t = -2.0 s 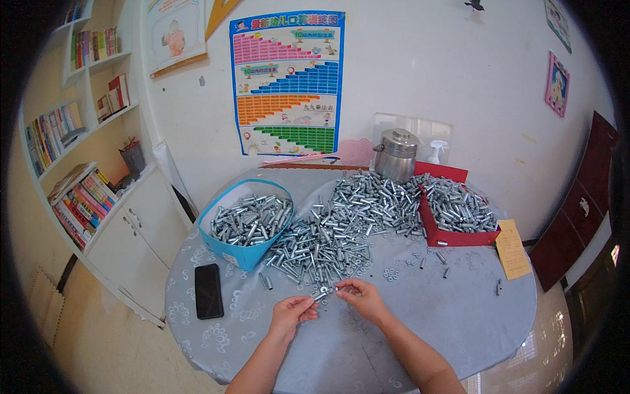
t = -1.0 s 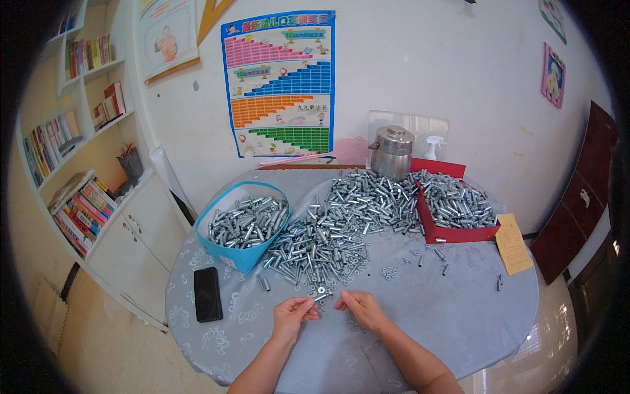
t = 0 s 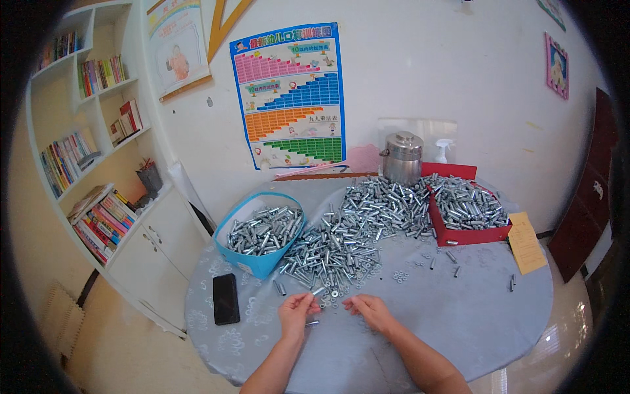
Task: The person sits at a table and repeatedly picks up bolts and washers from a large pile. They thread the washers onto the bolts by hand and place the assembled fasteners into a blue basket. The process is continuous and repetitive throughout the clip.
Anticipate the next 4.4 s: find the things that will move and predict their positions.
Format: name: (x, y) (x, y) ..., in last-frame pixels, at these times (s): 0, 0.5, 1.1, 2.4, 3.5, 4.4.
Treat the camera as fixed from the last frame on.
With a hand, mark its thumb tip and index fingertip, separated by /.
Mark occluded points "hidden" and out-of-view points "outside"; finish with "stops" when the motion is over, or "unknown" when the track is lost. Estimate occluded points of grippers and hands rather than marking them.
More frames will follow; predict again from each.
silver expansion bolt: (317, 292) (263, 240) hidden hidden hidden hidden
silver expansion bolt: (281, 289) (281, 289) (275, 293) (320, 307) (316, 299) (325, 305)
silver metal sleeve: (312, 323) (312, 323) (312, 322) (349, 305) (318, 299) (326, 305)
left hand: (309, 296)/(310, 295) (259, 243)/(258, 240) (282, 294)/(276, 287) (320, 307)/(322, 306) (308, 302)/(309, 298) (317, 307)/(320, 307)
right hand: (353, 299)/(345, 303) (354, 296)/(348, 298) (324, 334)/(316, 325) (348, 310)/(347, 303) (334, 296)/(340, 290) (339, 306)/(338, 300)

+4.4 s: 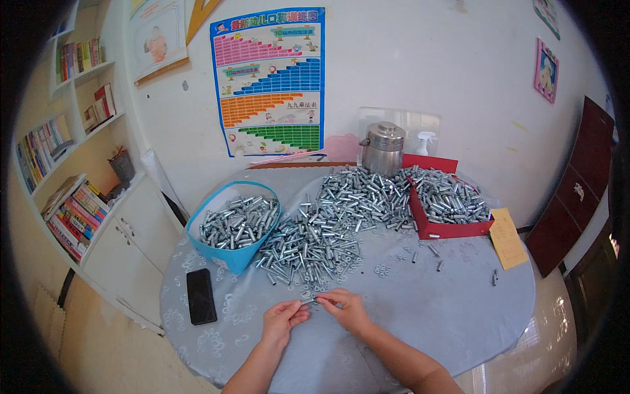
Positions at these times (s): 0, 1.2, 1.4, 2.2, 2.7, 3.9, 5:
small silver nut: hidden hidden hidden hidden (387, 258) (341, 281) (327, 302)
right hand: (321, 302)/(319, 295) (329, 297)/(325, 285) (340, 295)/(338, 282) (388, 260)/(392, 258) (388, 258)/(391, 255) (343, 290)/(344, 281) (331, 307)/(329, 298)

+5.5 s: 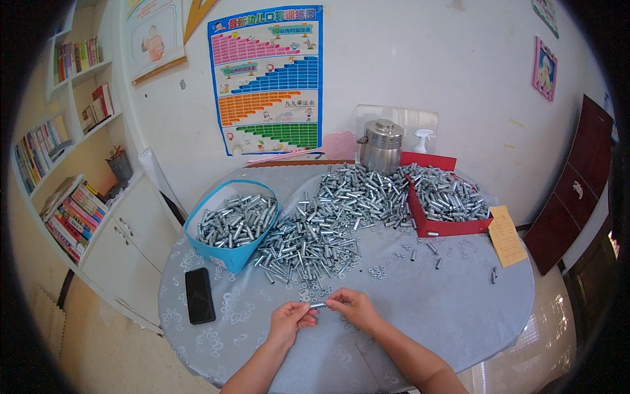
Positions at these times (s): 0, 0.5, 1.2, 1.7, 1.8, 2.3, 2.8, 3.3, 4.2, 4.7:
silver expansion bolt: (316, 305) (321, 305) (314, 300) (294, 290) (277, 277) hidden hidden hidden hidden hidden
silver metal sleeve: (316, 305) (321, 305) (314, 300) (294, 290) (277, 277) hidden hidden hidden hidden hidden
silver expansion bolt: hidden hidden hidden hidden hidden hidden (284, 280) (313, 280) (344, 297) (347, 302)
small silver nut: (327, 303) (331, 302) (324, 297) (300, 287) hidden hidden hidden hidden hidden hidden
left hand: (305, 305)/(307, 306) (308, 306)/(310, 306) (301, 302)/(304, 302) (285, 294)/(286, 293) (270, 280)/(270, 279) (262, 256)/(261, 250) (282, 282)/(285, 277) (308, 281)/(312, 272) (345, 310)/(342, 297) (345, 313)/(339, 298)
right hand: (328, 303)/(330, 300) (335, 293)/(334, 302) (336, 294)/(332, 298) (341, 290)/(336, 299) (344, 287)/(340, 295) (345, 287)/(339, 292) (348, 285)/(348, 282) (341, 280)/(339, 275) (354, 290)/(355, 284) (355, 296)/(357, 287)

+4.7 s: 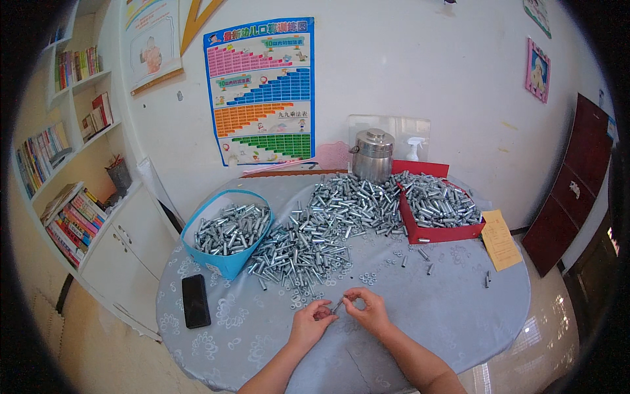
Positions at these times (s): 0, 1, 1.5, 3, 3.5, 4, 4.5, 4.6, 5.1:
silver expansion bolt: (338, 307) (318, 302) (320, 302) (332, 301) (332, 301) (331, 301) (330, 301) (331, 301) (336, 305)
flat silver washer: hidden (335, 287) (329, 301) hidden hidden hidden hidden hidden hidden
small silver nut: hidden hidden hidden hidden hidden (371, 284) (354, 288) (348, 293) (345, 302)
left hand: (337, 318)/(330, 304) (314, 300)/(312, 296) (309, 300)/(310, 299) (319, 304)/(322, 304) (319, 304)/(323, 305) (318, 304)/(322, 305) (317, 304)/(321, 305) (318, 304)/(321, 305) (323, 307)/(325, 307)
right hand: (345, 302)/(347, 293) (336, 290)/(339, 287) (334, 304)/(334, 298) (345, 293)/(343, 292) (343, 296)/(341, 294) (370, 286)/(377, 283) (355, 294)/(356, 286) (350, 299)/(349, 290) (349, 299)/(348, 304)

